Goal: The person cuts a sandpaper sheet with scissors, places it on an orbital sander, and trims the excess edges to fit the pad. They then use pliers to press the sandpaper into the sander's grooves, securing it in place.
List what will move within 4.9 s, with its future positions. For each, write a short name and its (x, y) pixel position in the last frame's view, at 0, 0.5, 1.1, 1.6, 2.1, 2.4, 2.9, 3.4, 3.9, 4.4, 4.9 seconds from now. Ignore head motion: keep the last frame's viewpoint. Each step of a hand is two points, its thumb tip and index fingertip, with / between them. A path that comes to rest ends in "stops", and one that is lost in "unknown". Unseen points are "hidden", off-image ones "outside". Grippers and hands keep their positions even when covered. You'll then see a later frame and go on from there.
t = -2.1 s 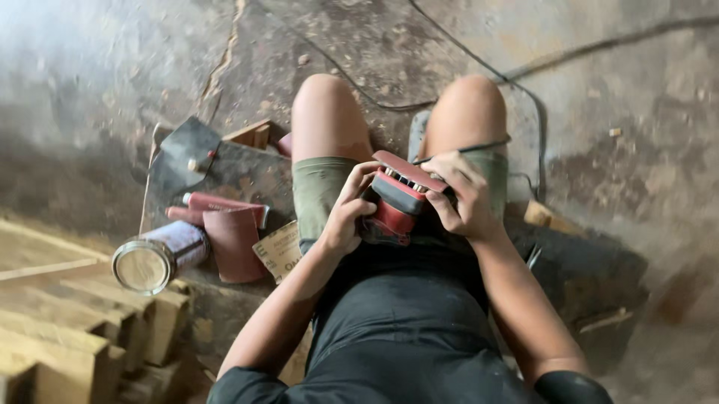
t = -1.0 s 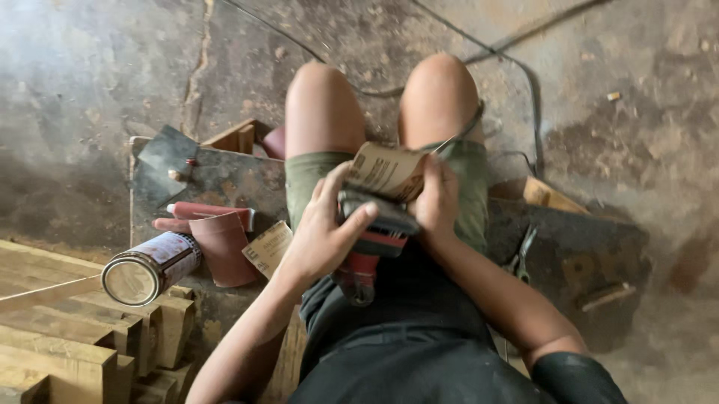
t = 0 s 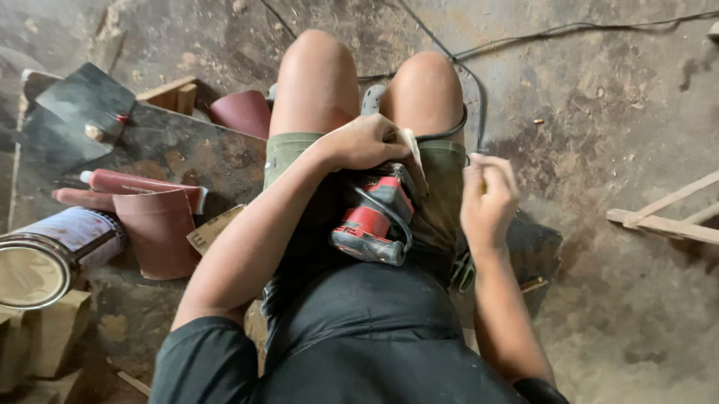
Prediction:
red and black orbital sander: (376, 217) (362, 233) (302, 228) (330, 225) (336, 237) (334, 263) stops
red sandpaper sheet with printed tan back: (412, 155) (390, 160) (305, 146) (329, 146) (328, 146) (329, 150) (328, 154) (321, 155) (314, 153) (310, 151) (308, 149)
small yellow-handled scissors: hidden (470, 206) (351, 223) (413, 195) (414, 142) (414, 139) (403, 134) (394, 135) (392, 135) (384, 133) (382, 131)
left hand: (410, 152)/(403, 147) (381, 154)/(377, 158) (281, 117)/(292, 121) (322, 125)/(330, 126) (314, 121)/(322, 129) (314, 128)/(322, 134) (311, 133)/(324, 147) (305, 136)/(319, 147) (298, 136)/(309, 154) (296, 135)/(308, 149) (294, 136)/(305, 147)
right hand: (476, 166)/(476, 159) (459, 217)/(465, 190) (346, 241)/(340, 209) (414, 208)/(404, 188) (414, 168)/(405, 128) (422, 169)/(406, 124) (413, 155)/(392, 118) (406, 162)/(382, 121) (407, 159)/(380, 125) (399, 162)/(371, 125) (401, 146)/(370, 119)

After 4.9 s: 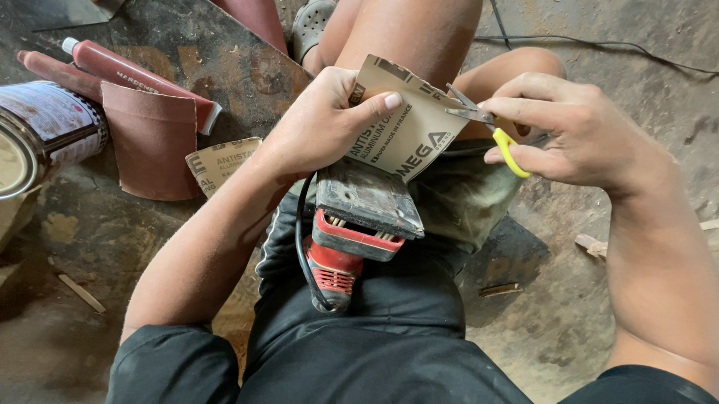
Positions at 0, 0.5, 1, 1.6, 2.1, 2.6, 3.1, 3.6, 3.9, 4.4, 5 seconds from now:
red sandpaper sheet with printed tan back: (404, 119) (405, 118) (400, 116) (397, 116) (399, 119) (394, 116) (388, 114) (385, 112) (385, 112) (383, 111) (378, 108)
small yellow-handled scissors: (492, 123) (495, 120) (490, 115) (479, 113) (477, 114) (472, 110) (459, 106) (444, 99) (449, 101) (440, 94) (435, 94)
left hand: (399, 100)/(397, 114) (399, 98)/(398, 113) (397, 96)/(395, 109) (392, 96)/(396, 104) (392, 99)/(394, 106) (386, 96)/(390, 99) (376, 95)/(383, 98) (374, 95)/(380, 95) (374, 93)/(383, 94) (370, 92)/(376, 96) (367, 90)/(374, 90)
right hand: (504, 147)/(486, 107) (503, 141)/(486, 107) (499, 131)/(479, 101) (483, 133)/(501, 81) (479, 133)/(498, 81) (474, 127)/(487, 87) (460, 119)/(473, 80) (447, 122)/(465, 71) (448, 119)/(465, 76) (437, 131)/(464, 57) (433, 134)/(470, 94)

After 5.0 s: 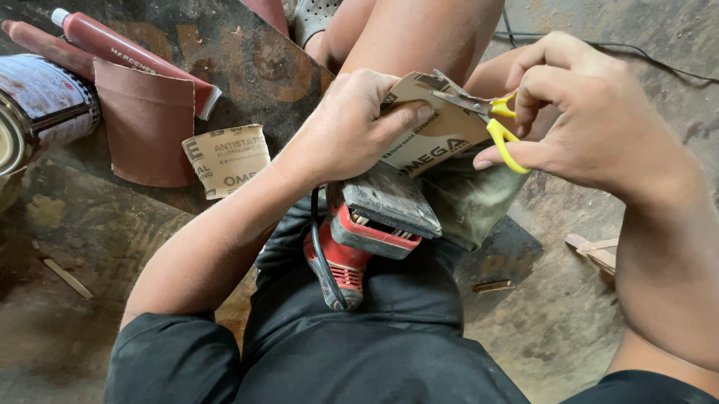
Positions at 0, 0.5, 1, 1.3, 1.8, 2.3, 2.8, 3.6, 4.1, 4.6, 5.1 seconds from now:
red and black orbital sander: (371, 232) (371, 232) (371, 232) (371, 232) (371, 232) (371, 232) (371, 232) (371, 232) (358, 214) (344, 226) (318, 238)
red sandpaper sheet with printed tan back: (433, 125) (433, 124) (431, 124) (431, 125) (430, 125) (426, 131) (423, 133) (430, 123) (420, 166) (437, 205) (421, 221)
small yellow-handled scissors: (490, 113) (491, 115) (480, 111) (481, 113) (473, 110) (460, 109) (454, 106) (607, 56) (552, 192) (495, 242) (490, 250)
left hand: (425, 107)/(428, 105) (426, 109)/(430, 104) (428, 110)/(434, 104) (429, 113)/(431, 113) (426, 116)/(421, 114) (426, 120)/(435, 111) (429, 122)/(446, 106) (427, 109)/(433, 111) (388, 124)/(424, 157) (412, 182)/(411, 189) (381, 159)/(384, 191)
right hand: (484, 152)/(527, 116) (491, 125)/(535, 122) (475, 150)/(522, 115) (476, 153)/(520, 114) (463, 147)/(510, 117) (453, 153)/(499, 108) (446, 151)/(490, 103) (568, 65)/(609, 44) (531, 182)/(567, 164) (486, 236)/(505, 230) (477, 256)/(503, 238)

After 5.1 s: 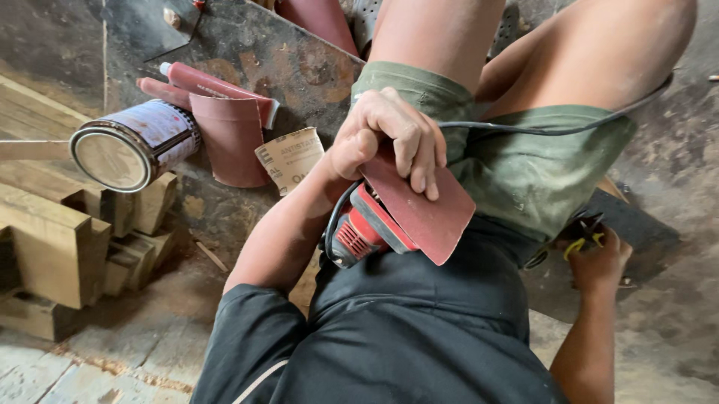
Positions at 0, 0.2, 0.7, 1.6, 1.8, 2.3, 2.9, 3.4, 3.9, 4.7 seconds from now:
red and black orbital sander: (373, 222) (375, 219) (399, 211) (473, 218) (467, 224) (468, 222) (468, 223) (469, 225) (486, 243) (485, 204)
red sandpaper sheet with printed tan back: (421, 204) (425, 200) (452, 183) (519, 170) (519, 178) (509, 177) (516, 180) (522, 184) (574, 203) (552, 169)
left hand: (362, 146)/(391, 175) (364, 141)/(394, 175) (420, 166)/(429, 156) (476, 163)/(491, 161) (479, 161)/(483, 169) (482, 166)/(506, 159) (529, 189)/(535, 169) (520, 189)/(541, 170) (542, 212)/(585, 183) (533, 163)/(560, 150)
right hand: (567, 242)/(606, 220) (568, 243)/(602, 224) (611, 201)/(630, 185) (610, 213)/(552, 174) (616, 183)/(548, 182) (558, 184)/(547, 183) (555, 184)/(543, 183) (532, 184)/(536, 169) (624, 269)/(631, 267) (515, 270)/(530, 275)

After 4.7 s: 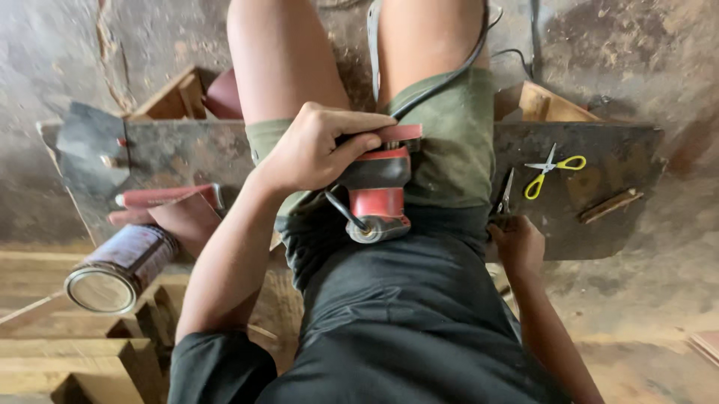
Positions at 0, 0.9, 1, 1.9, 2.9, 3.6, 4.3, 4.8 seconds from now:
red and black orbital sander: (376, 184) (364, 210) (358, 211) (357, 214) (360, 218) (361, 215) (357, 207) (358, 201)
red sandpaper sheet with printed tan back: (391, 134) (384, 162) (377, 159) (376, 166) (380, 155) (383, 149) (380, 153) (377, 149)
large green-handled scissors: (503, 206) (385, 202) (380, 196) (367, 193) (410, 180) (373, 169) (386, 148) (380, 135)
left hand: (372, 137)/(388, 116) (365, 167)/(382, 154) (360, 166)/(375, 153) (359, 175)/(373, 156) (365, 162)/(375, 145) (369, 161)/(374, 138) (362, 165)/(374, 141) (355, 161)/(373, 134)
right hand: (487, 223)/(505, 221) (504, 218)/(503, 152) (502, 209)/(497, 142) (509, 215)/(494, 142) (551, 218)/(520, 136) (532, 216)/(501, 130) (528, 182)/(482, 119) (513, 172)/(472, 122)

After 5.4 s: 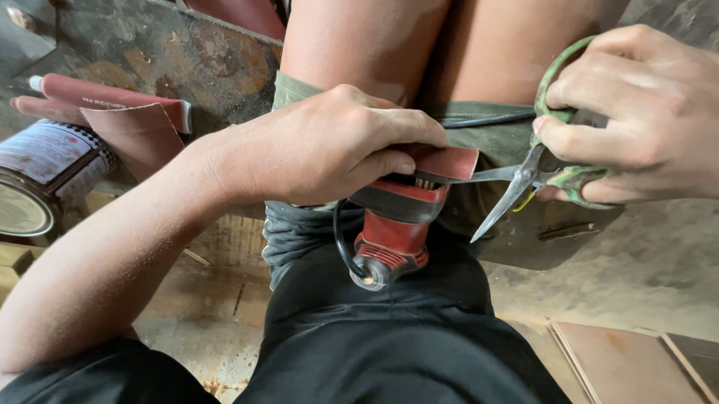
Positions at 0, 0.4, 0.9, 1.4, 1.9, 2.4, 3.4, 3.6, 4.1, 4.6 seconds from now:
large green-handled scissors: (528, 174) (533, 176) (534, 176) (535, 169) (530, 160) stops
left hand: (404, 170)/(444, 134) (406, 178)/(449, 138) (404, 175)/(460, 169) (409, 175)/(454, 158) (407, 182)/(445, 169) (409, 168)/(472, 140) (419, 171)/(479, 159) (423, 170)/(482, 160) (411, 162)/(474, 147) (380, 177)/(470, 138)
right hand: (554, 178)/(541, 132) (555, 182)/(549, 132) (562, 178)/(548, 133) (593, 158)/(551, 124) (560, 146)/(550, 113) (540, 153)/(551, 116) (548, 144)/(555, 113) (559, 125)/(555, 116) (557, 125)/(551, 114) (554, 141)/(552, 111)

